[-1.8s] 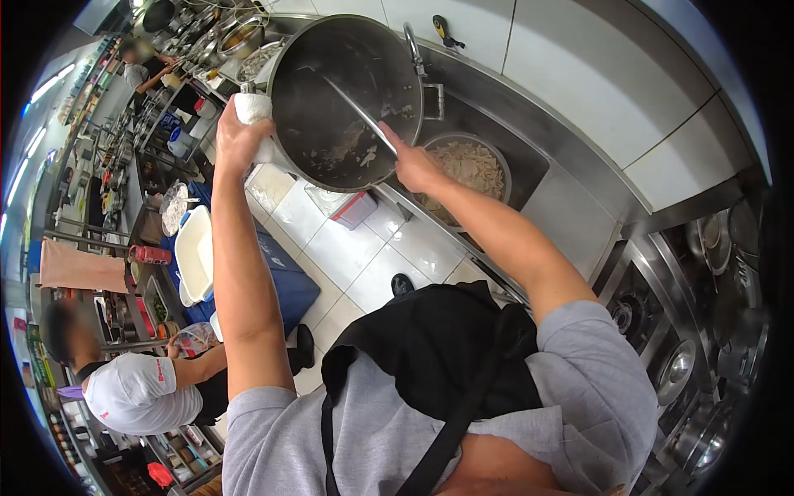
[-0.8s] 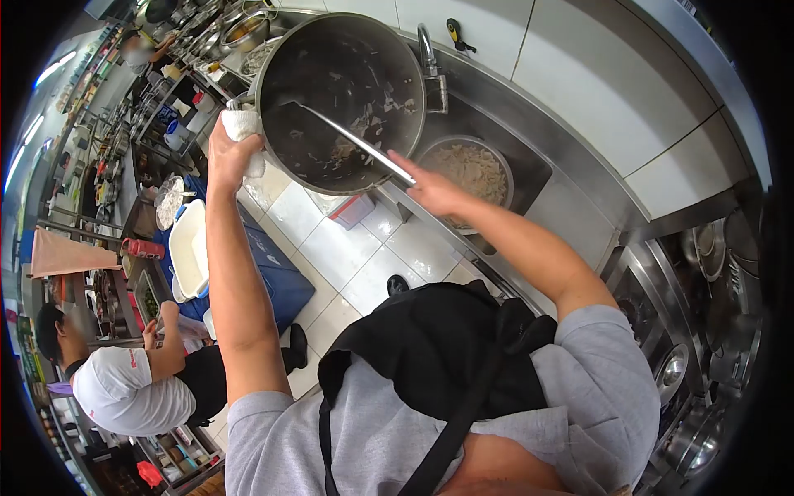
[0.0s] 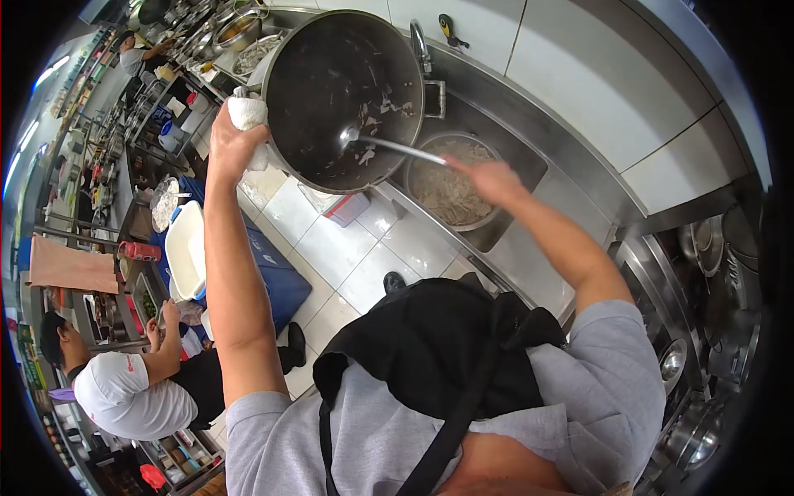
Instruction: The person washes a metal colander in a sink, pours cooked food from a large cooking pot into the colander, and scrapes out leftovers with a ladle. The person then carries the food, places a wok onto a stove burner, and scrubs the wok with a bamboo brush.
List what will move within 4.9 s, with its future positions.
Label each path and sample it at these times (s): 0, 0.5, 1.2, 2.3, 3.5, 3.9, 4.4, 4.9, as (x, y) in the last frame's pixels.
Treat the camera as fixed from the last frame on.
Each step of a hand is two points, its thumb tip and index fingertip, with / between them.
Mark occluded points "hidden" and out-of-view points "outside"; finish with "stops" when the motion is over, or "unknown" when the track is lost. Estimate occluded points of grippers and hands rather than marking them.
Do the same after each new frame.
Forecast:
large metal stockpot: (342, 102) (355, 100) (365, 100) (366, 108) (319, 100) (300, 94) (226, 154) (243, 232)
long-handled metal ladle: (403, 149) (415, 155) (488, 129) (489, 163) (539, 226) (505, 224) (440, 198) (389, 137)
white cloth: (247, 115) (302, 91) (326, 91) (319, 90) (209, 130) (202, 82) (153, 118) (199, 224)
left hand: (263, 129)/(252, 111) (318, 109)/(292, 81) (340, 109)/(312, 86) (333, 107)/(310, 82) (221, 131)/(218, 121) (212, 81)/(215, 75) (157, 127)/(162, 110) (207, 228)/(195, 224)
right hand: (485, 177)/(448, 159) (476, 198)/(448, 164) (575, 169)/(536, 140) (553, 206)/(531, 179) (546, 302)/(551, 282) (496, 295)/(507, 275) (431, 279)/(443, 256) (415, 189)/(416, 167)

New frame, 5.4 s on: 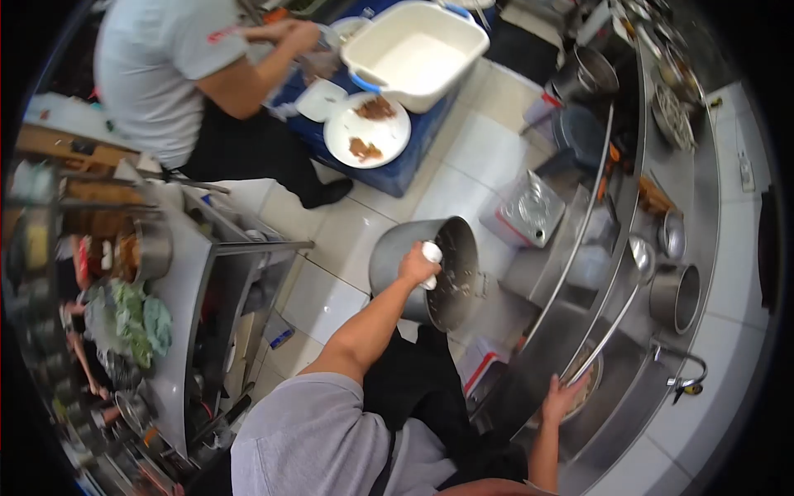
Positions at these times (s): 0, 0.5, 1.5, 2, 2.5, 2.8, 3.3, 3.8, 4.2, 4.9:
large metal stockpot: (428, 273) (443, 287) (474, 322) stops
long-handled metal ladle: (612, 329) (618, 316) (627, 346) outside outside outside outside stops
white cloth: (431, 257) (433, 284) (366, 246) (539, 362) (588, 411) (610, 352) (589, 336) (587, 341) (622, 356) (626, 358)
metal colander of cooked food: (581, 382) (581, 382) (581, 382) (581, 382) (581, 382) (566, 390) (552, 380) (546, 377) (578, 392) (581, 399)
left hand: (435, 269)/(423, 249) (436, 293)/(436, 279) (373, 259)/(372, 247) (538, 374)/(547, 359) (583, 424)/(594, 406) (607, 366)/(604, 359) (588, 343)/(586, 335) (580, 350)/(580, 339) (615, 361)/(621, 348) (616, 364)/(621, 359)
right hand: (560, 378)/(589, 368) (557, 368)/(586, 363) (572, 391)/(601, 384) outside outside (451, 494)/outside (535, 432)/(535, 435) (528, 415)/(528, 417) (556, 446)/(560, 444) (559, 459)/(558, 459)

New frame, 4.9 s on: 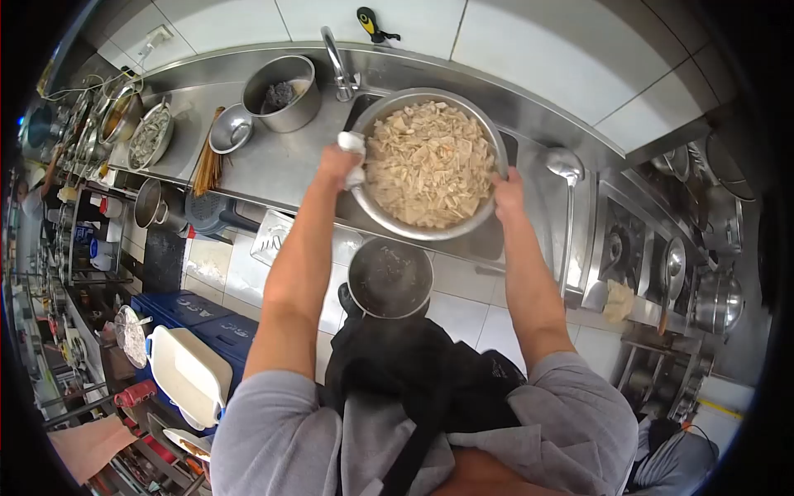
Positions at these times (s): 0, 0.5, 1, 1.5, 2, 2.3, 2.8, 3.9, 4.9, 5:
white cloth: (352, 150) (360, 124) (380, 129) (285, 191) (104, 256) (92, 286) (78, 301) (60, 222) (83, 163) (81, 164)
metal colander of cooked food: (428, 164) (455, 154) (483, 151) (405, 195) (174, 217) (129, 242) (97, 260) (76, 196) (101, 149) (97, 150)
left hand: (360, 164)/(357, 154) (372, 134)/(371, 129) (386, 147)/(379, 141) (292, 202)/(296, 193) (103, 264)/(112, 255) (92, 287)/(94, 280) (78, 298)/(80, 294) (60, 218)/(62, 217) (84, 161)/(86, 160) (82, 162)/(83, 161)
right hand: (498, 175)/(502, 173) (535, 162)/(542, 160) (550, 169)/(543, 160) (485, 203)/(478, 200) (201, 193)/(199, 192) (137, 197)/(136, 202) (95, 219)/(95, 221) (78, 167)/(79, 168) (108, 130)/(110, 129) (103, 130)/(104, 129)

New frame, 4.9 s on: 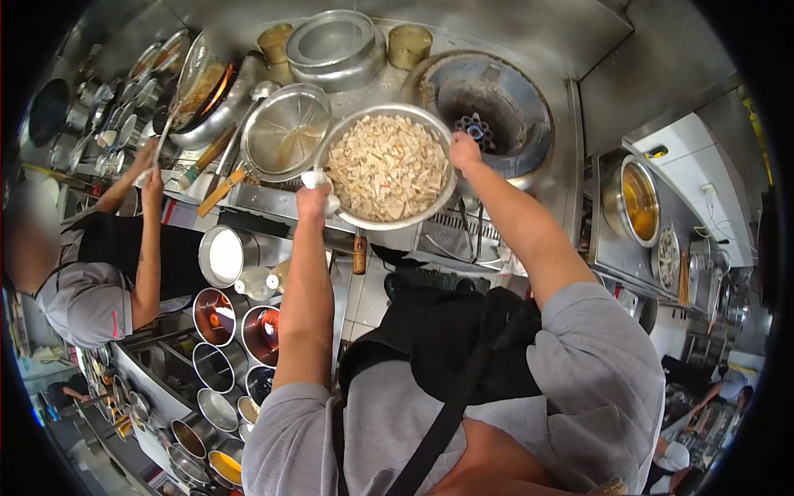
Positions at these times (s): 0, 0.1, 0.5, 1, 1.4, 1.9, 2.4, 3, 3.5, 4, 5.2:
white cloth: (319, 186) (311, 189) (315, 234) (315, 262) (321, 247) (380, 230) (555, 261) (636, 359) (678, 320) (656, 340) (682, 295)
left hand: (330, 186)/(328, 180) (322, 187)/(320, 181) (328, 235)/(321, 226) (328, 266)/(321, 256) (336, 253)/(328, 241) (389, 234)/(387, 221) (559, 271)/(559, 247) (636, 364)/(640, 355) (679, 324)/(679, 319) (657, 345)/(655, 337) (684, 298)/(680, 295)
right hand: (454, 144)/(451, 141) (444, 135)/(444, 133) (373, 162)/(371, 162) (367, 164)/(365, 162) (370, 141)/(371, 138) (523, 202)/(497, 177) (541, 432)/(544, 424) (559, 460)/(560, 456) (595, 449)/(595, 446) (638, 408)/(638, 400) (695, 337)/(693, 334)

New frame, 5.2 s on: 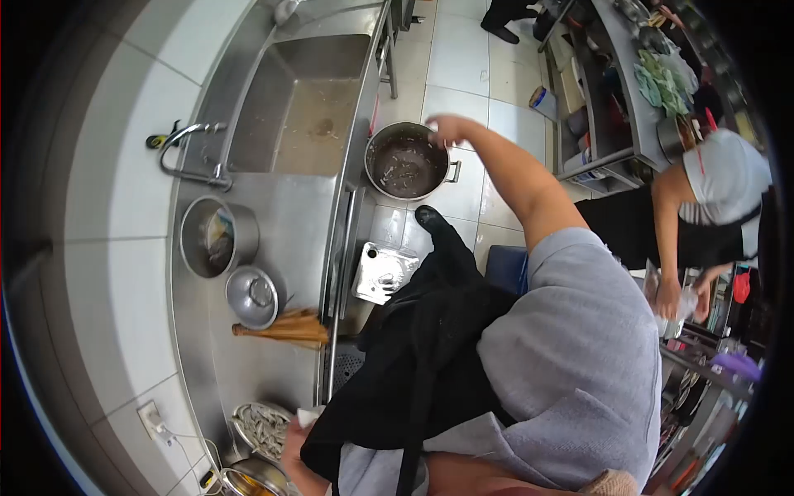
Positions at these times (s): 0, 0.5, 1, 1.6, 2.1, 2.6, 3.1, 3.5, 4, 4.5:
long-handled metal ladle: (298, 6) (298, 6) outside (331, 221) (309, 494) outside outside outside hidden hidden
white cloth: (309, 418) (359, 361) (433, 408) (498, 440) (488, 492) (461, 494) outside outside outside outside
left hand: (312, 424)/(311, 419) (366, 365)/(365, 365) (384, 347)/(385, 351) (500, 434)/(497, 431) (484, 493)/(480, 488) (456, 495)/(454, 491) outside outside outside outside
right hand: (433, 141)/(427, 132) (428, 10)/outside outside (464, 180)/(468, 175) (378, 441)/(376, 440) (359, 477)/(356, 478) outside outside outside (370, 493)/(360, 489)

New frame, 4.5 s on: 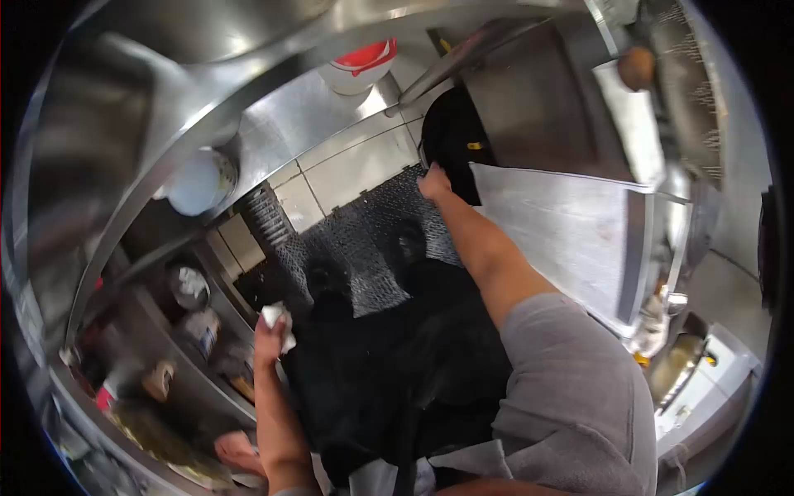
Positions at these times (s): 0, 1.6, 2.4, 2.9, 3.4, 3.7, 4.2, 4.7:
white cloth: (278, 324) hidden (631, 236) hidden hidden hidden hidden (688, 453)
metal colander of cooked food: (689, 87) (689, 87) (689, 87) (689, 87) (696, 83) hidden hidden (648, 471)
black wok: (457, 139) hidden (729, 200) stops

